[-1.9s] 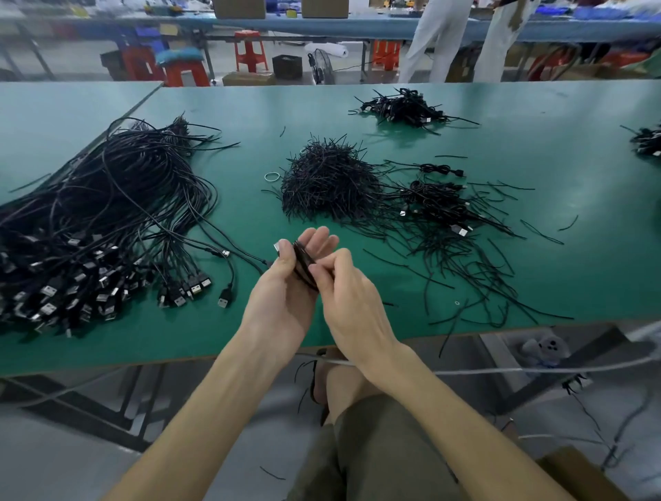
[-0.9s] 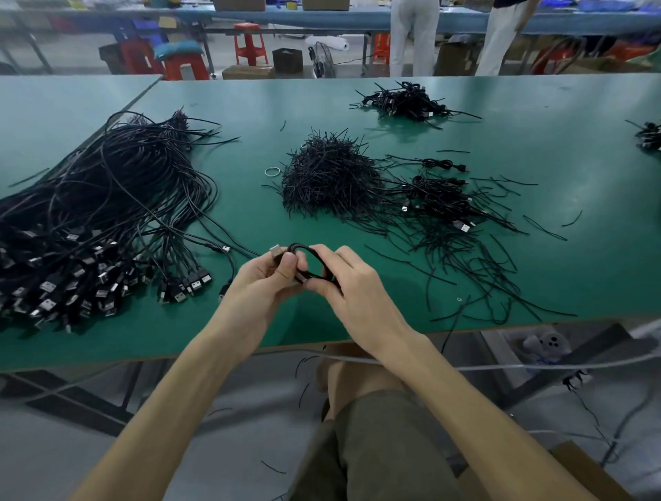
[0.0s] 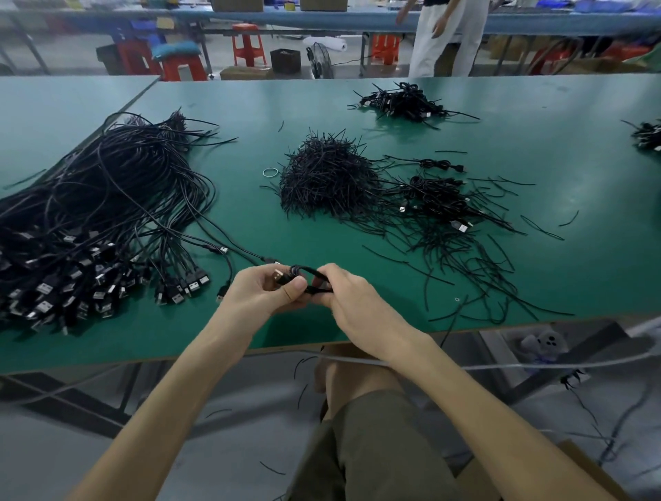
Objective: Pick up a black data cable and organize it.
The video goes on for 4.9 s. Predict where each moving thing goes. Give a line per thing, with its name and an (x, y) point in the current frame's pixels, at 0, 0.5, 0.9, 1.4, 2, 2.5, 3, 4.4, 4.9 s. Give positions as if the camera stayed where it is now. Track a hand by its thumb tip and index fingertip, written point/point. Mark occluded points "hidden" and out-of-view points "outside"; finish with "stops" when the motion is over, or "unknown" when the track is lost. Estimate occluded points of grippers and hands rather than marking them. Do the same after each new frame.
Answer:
black USB data cable: (307, 279) (316, 280) (318, 239) (312, 227) (340, 239) (324, 238) (330, 241) (316, 243) (317, 244)
black twist tie: hidden hidden hidden (347, 240) (330, 241) (326, 253) (322, 253) (313, 259) (311, 258)
left hand: (303, 282)/(304, 277) (329, 283)/(303, 299) (311, 239)/(300, 269) (306, 231)/(307, 259) (330, 237)/(325, 271) (311, 233)/(313, 265) (316, 232)/(330, 269) (302, 235)/(297, 272) (302, 236)/(305, 272)
right hand: (319, 293)/(317, 285) (347, 285)/(322, 279) (372, 246)/(387, 231) (356, 239)/(355, 245) (336, 242)/(348, 248) (326, 251)/(333, 239) (319, 254)/(316, 228) (318, 262)/(313, 259) (308, 259)/(311, 258)

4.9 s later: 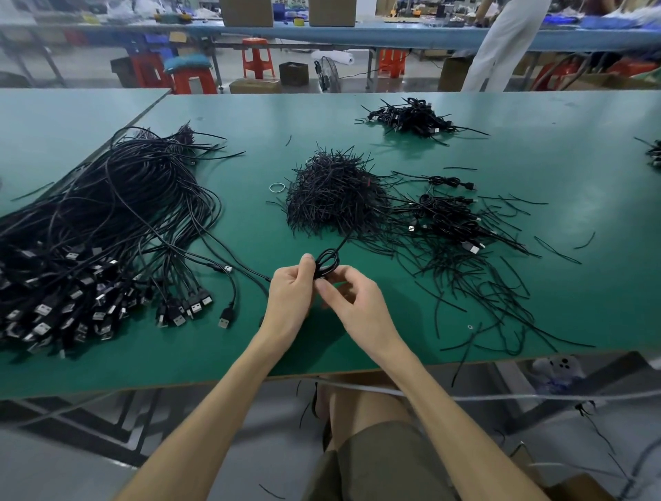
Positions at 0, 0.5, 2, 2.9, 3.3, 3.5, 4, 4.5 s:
black USB data cable: (325, 263) (329, 265) (331, 285) (335, 277) (320, 280) (318, 279) (318, 290) (315, 292)
black twist tie: (319, 278) (325, 279) (336, 281) (340, 279) (328, 284) (325, 286) stops
left hand: (310, 255)/(313, 292) (314, 255)/(307, 293) (324, 285)/(333, 269) (312, 270)/(341, 259) (328, 274)/(304, 282) (328, 271)/(302, 277) (315, 266)/(311, 256) (294, 297)/(326, 264)
right hand: (317, 279)/(319, 277) (329, 282)/(329, 288) (333, 282)/(332, 287) (337, 282)/(338, 289) (327, 288)/(330, 294) (326, 288)/(328, 295) stops

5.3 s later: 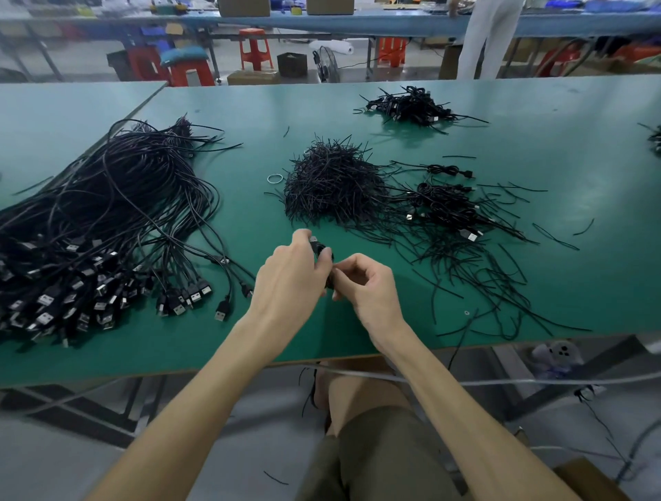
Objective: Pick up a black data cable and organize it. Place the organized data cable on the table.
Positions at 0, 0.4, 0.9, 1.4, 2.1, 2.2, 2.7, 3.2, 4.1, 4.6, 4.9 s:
black USB data cable: (323, 260) (332, 249) (332, 258) (442, 194) hidden hidden hidden hidden hidden hidden hidden
black USB data cable: hidden hidden hidden (249, 282) (293, 270) (311, 271) (345, 271) (341, 265) (329, 226) (310, 271) (310, 269)
left hand: (327, 244)/(312, 233) (329, 253)/(319, 236) (315, 271)/(322, 267) (228, 284)/(242, 265) (284, 272)/(287, 272) (301, 273)/(302, 274) (338, 280)/(331, 301) (338, 270)/(340, 298) (337, 232)/(341, 245) (263, 194)/(284, 217) (265, 196)/(303, 198)
right hand: (331, 272)/(331, 278) (339, 263)/(332, 267) (340, 264)/(332, 261) (435, 197)/(448, 200) (322, 288)/(316, 265) (317, 287)/(314, 263) (359, 258)/(351, 258) (346, 263)/(327, 256) (325, 301)/(323, 290) (319, 279)/(319, 297) (321, 279)/(318, 299)

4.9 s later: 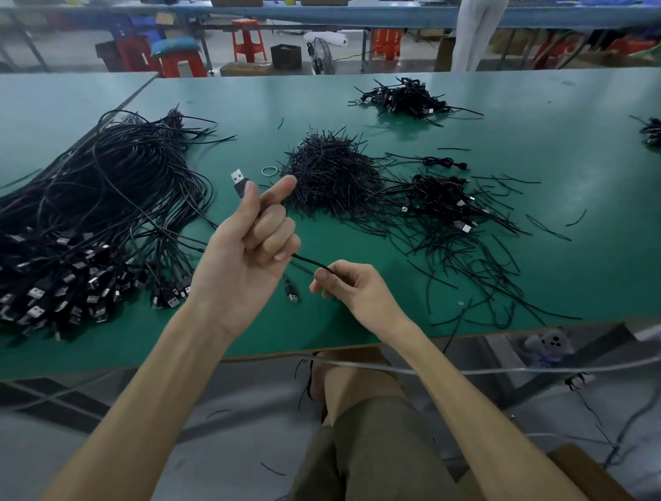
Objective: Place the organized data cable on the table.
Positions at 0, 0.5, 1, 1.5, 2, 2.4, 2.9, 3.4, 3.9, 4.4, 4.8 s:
black USB data cable: (305, 260) (314, 277) (309, 258) (309, 256) (306, 269) (314, 289) (305, 262) (293, 271) (287, 283) (290, 256) (299, 262)
left hand: (258, 186)/(297, 188) (311, 283)/(304, 302) (308, 272)/(312, 268) (316, 262)/(331, 243) (289, 219)/(297, 246) (313, 302)/(296, 324) (311, 267)/(319, 257) (268, 225)/(277, 239) (282, 292)/(266, 304) (290, 255)/(300, 246) (284, 232)/(306, 229)
right hand: (316, 270)/(313, 290) (319, 263)/(331, 299) (328, 261)/(320, 287) (327, 263)/(318, 289) (303, 285)/(310, 297) (315, 285)/(325, 289) (332, 255)/(325, 291) (303, 282)/(314, 302) (312, 285)/(310, 286) (317, 271)/(311, 294) (313, 272)/(319, 299)

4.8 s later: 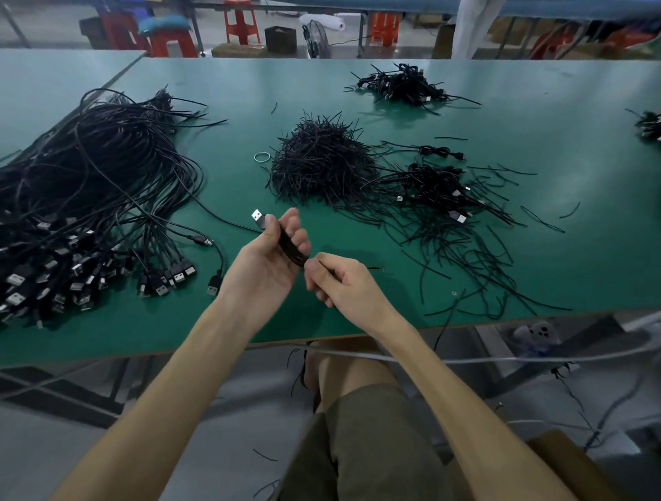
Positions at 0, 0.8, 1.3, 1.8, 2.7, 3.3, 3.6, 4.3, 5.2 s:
black USB data cable: (291, 249) (317, 259) (325, 258) (325, 259) (330, 256) (323, 253) (314, 253) (318, 275) (313, 204)
left hand: (276, 218)/(299, 215) (305, 232)/(313, 238) (320, 238)/(334, 249) (319, 242)/(334, 252) (326, 243)/(340, 256) (326, 249)/(338, 259) (313, 255)/(324, 265) (309, 271)/(300, 272) (302, 203)/(302, 230)
right hand: (306, 260)/(311, 287) (307, 268)/(308, 250) (313, 271)/(314, 252) (311, 271)/(313, 260) (326, 273)/(323, 248) (324, 268)/(321, 241) (312, 269)/(315, 251) (317, 279)/(308, 270) (311, 264)/(318, 243)

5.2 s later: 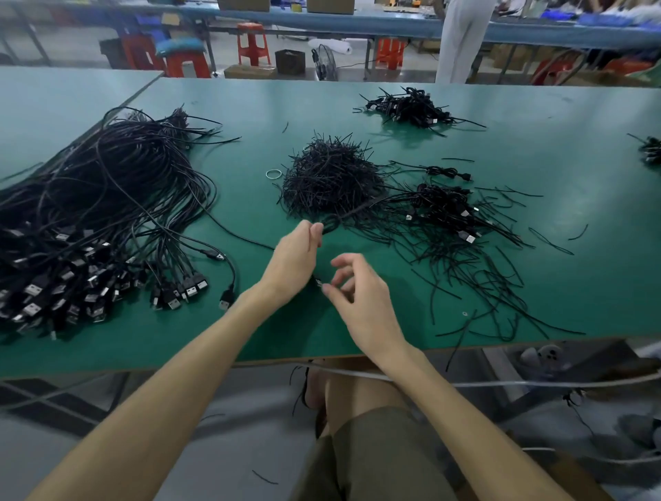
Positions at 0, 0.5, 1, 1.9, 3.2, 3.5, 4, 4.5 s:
black USB data cable: (326, 224) (323, 226) (322, 225) (304, 223) (331, 251) (323, 247) (325, 248) (321, 244)
black twist tie: hidden hidden (377, 228) (332, 235) (316, 257) (312, 257) (315, 257) (318, 253)
left hand: (316, 222)/(315, 249) (313, 225)/(314, 251) (312, 224)/(313, 250) (295, 222)/(299, 246) (324, 242)/(308, 267) (316, 238)/(333, 255) (316, 238)/(309, 267) (311, 234)/(306, 264)
right hand: (324, 283)/(331, 263) (376, 235)/(381, 239) (381, 219)/(382, 228) (338, 243)/(333, 252) (308, 260)/(315, 237) (311, 256)/(322, 240) (321, 259)/(329, 261) (325, 255)/(320, 255)

